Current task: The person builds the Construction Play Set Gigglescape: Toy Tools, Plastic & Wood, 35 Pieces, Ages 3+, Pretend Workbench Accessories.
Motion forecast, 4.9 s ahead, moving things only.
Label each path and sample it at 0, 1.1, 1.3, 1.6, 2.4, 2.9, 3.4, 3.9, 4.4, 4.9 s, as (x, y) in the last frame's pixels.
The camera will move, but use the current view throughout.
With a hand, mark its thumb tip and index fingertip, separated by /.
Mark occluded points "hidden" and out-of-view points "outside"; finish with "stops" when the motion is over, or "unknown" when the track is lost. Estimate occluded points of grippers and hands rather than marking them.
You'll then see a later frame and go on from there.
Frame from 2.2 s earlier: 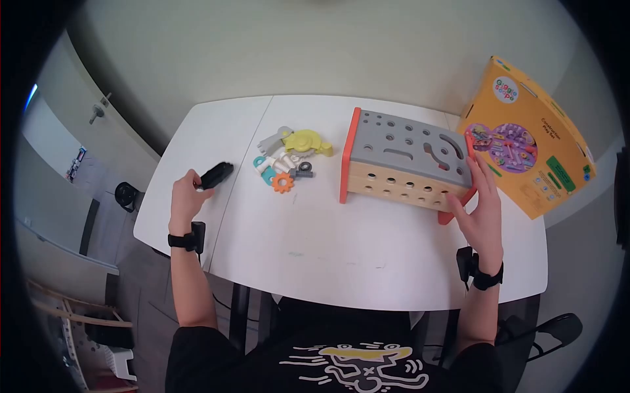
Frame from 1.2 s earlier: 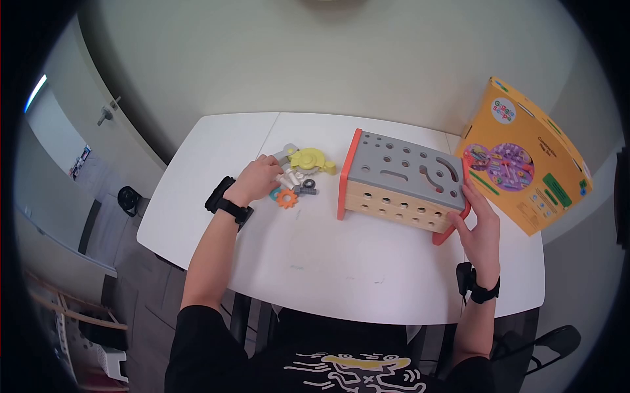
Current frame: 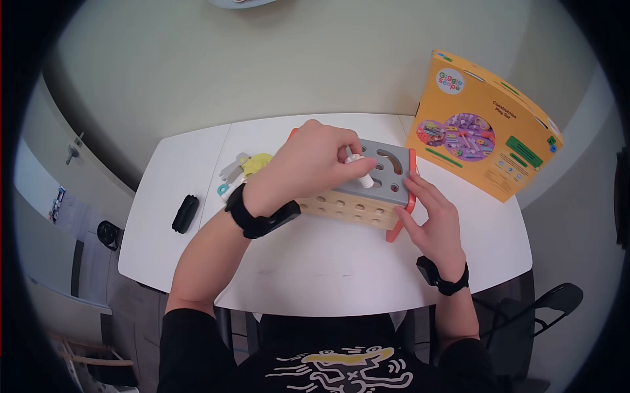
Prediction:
white toy bolt: (360, 172) (407, 180) (406, 181) (405, 182) (407, 179) hidden hidden hidden hidden hidden
left hand: (369, 164)/(352, 158) (389, 169)/(398, 176) (411, 162)/(410, 163) (406, 172)/(400, 168) (403, 171)/(406, 173) (406, 172)/(400, 168) (410, 165)/(407, 160) (403, 178)/(408, 179) (399, 173)/(402, 175) (403, 177)/(400, 170)

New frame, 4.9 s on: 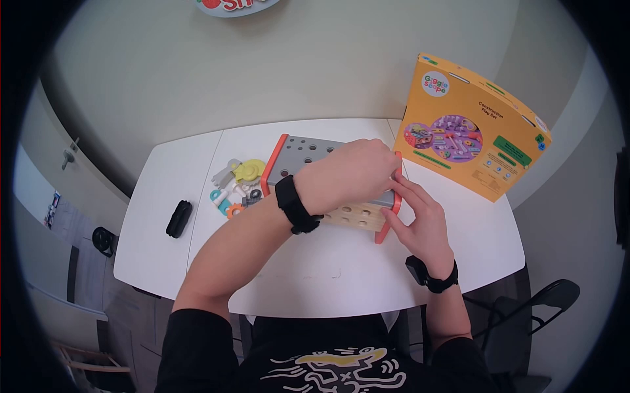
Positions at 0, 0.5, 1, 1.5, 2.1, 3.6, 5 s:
left hand: (381, 182)/(378, 175) (389, 183)/(395, 179) (376, 182)/(380, 182) (386, 176)/(377, 171) (377, 188)/(385, 186) (369, 182)/(382, 185) (380, 189)/(382, 182)

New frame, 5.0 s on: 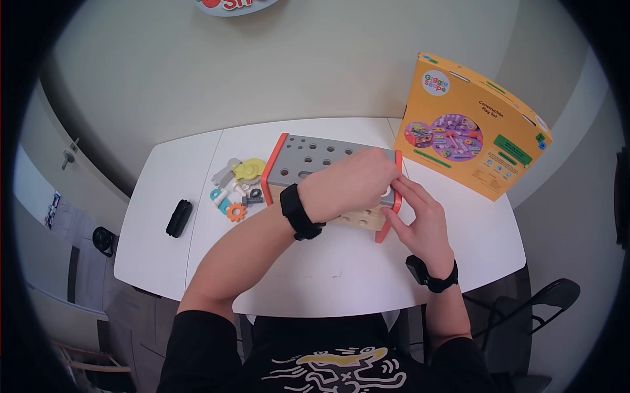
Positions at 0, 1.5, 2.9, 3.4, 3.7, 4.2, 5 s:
gray toy bolt: (252, 200) (252, 200) (254, 198) (254, 194) (313, 241) (350, 225) (369, 210)
left hand: (378, 190)/(379, 182) (240, 207)/(243, 197) (253, 201)/(253, 195) (251, 211)/(249, 199) (302, 256)/(307, 243) (276, 203)/(280, 180) (282, 238)/(292, 205)
right hand: (388, 208)/(392, 178) (393, 204)/(398, 174) (389, 212)/(396, 175) (363, 237)/(360, 210) (319, 264)/(316, 241) (352, 240)/(354, 226) (375, 214)/(398, 219)

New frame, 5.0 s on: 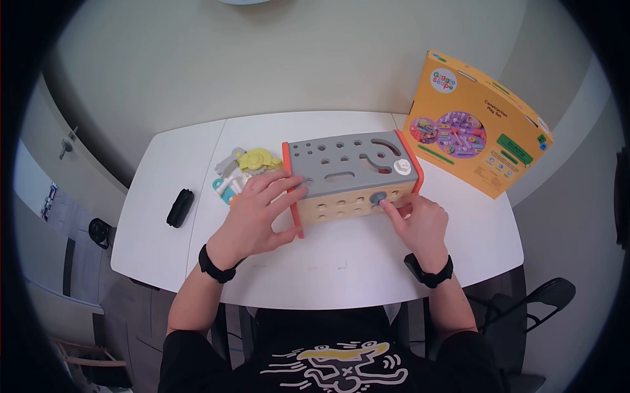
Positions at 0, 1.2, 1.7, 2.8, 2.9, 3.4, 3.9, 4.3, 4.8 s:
wooden toy workbench with red ends: (352, 177) (338, 181) (343, 189) (343, 204) (342, 203) stops
white toy bolt: (403, 167) (352, 118) hidden (336, 175) stops
gray toy bolt: (378, 198) (367, 148) (331, 150) (327, 188) stops
gray toy nut: (262, 178) (262, 178) (262, 178) (262, 178) (262, 178) (275, 170) (289, 161) (305, 138) (321, 130)
left hand: (292, 225)/(305, 190) (299, 224)/(288, 186) (303, 240)/(282, 201) (278, 234)/(284, 221) (268, 210)/(273, 199) (261, 179)/(263, 178) (288, 166)/(292, 153) (304, 150)/(302, 139) (317, 148)/(309, 134)
right hand: (384, 203)/(406, 208) (404, 164)/(400, 153) (394, 114)/(391, 107) (328, 123)/(326, 122) (328, 124)/(326, 123) (329, 124)/(327, 119) (329, 151)/(331, 140) (314, 142)/(310, 130) (328, 130)/(325, 122)

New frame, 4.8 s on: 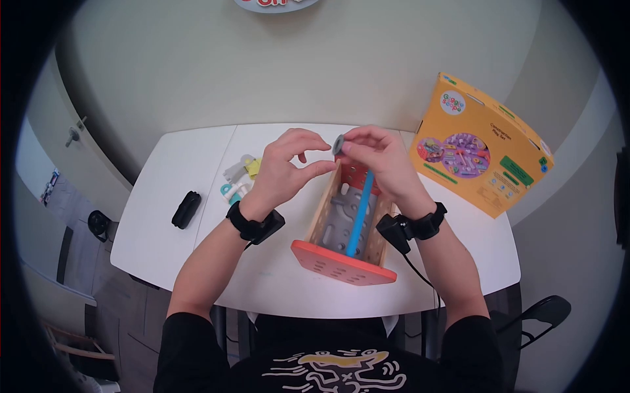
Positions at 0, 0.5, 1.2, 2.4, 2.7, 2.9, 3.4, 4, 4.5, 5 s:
gray toy nut: (339, 145) (343, 174) (346, 199) (340, 201) stops
left hand: (333, 162)/(326, 148) (315, 187)/(314, 179) (317, 195)/(322, 191) (319, 188)/(321, 190) (319, 197)/(324, 192) (320, 193)/(323, 190) (317, 200)/(325, 193) (318, 197)/(323, 193) (321, 195)/(324, 198) (319, 195)/(322, 187)
right hand: (345, 146)/(342, 138) (380, 184)/(380, 184) (352, 196)/(354, 195) (342, 199)/(345, 197) (341, 203)/(345, 199) (341, 203)/(344, 200) (340, 201)/(342, 203) (341, 197)/(343, 199) (340, 196)/(342, 194) (338, 200)/(341, 201)

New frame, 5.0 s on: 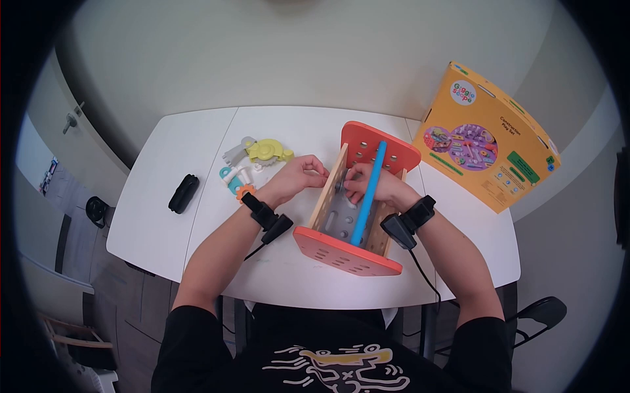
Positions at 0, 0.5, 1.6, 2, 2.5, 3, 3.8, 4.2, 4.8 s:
wooden toy workbench with red ends: (356, 202) (356, 203) (355, 202) (355, 202) (355, 202) (356, 202) (341, 195) (339, 194) (338, 180)
white toy bolt: (349, 174) (349, 174) (349, 174) (349, 174) (349, 174) (349, 174) (362, 183) (364, 184) (374, 153)
gray toy bolt: (338, 186) (338, 188) hidden hidden hidden (343, 187) (343, 175) (344, 174) (352, 144)
gray toy nut: (341, 186) (341, 189) (338, 187) (338, 187) (337, 187) (339, 186) (342, 175) (344, 174) (353, 148)
left hand: (324, 179)/(327, 171) (322, 183)/(329, 178) (324, 180)/(329, 177) (325, 176)/(329, 169) (323, 184)/(331, 176) (311, 213)/(317, 203) (266, 178)/(267, 163) (264, 181)/(274, 196) (260, 168)/(276, 174)
right hand: (343, 185)/(346, 187) (341, 188)/(345, 193) (339, 180)/(343, 188) (337, 177)/(341, 187) (335, 178)/(341, 190) (386, 165)/(386, 164) (411, 163)/(410, 165) (406, 160)/(385, 161) (420, 155)/(395, 159)

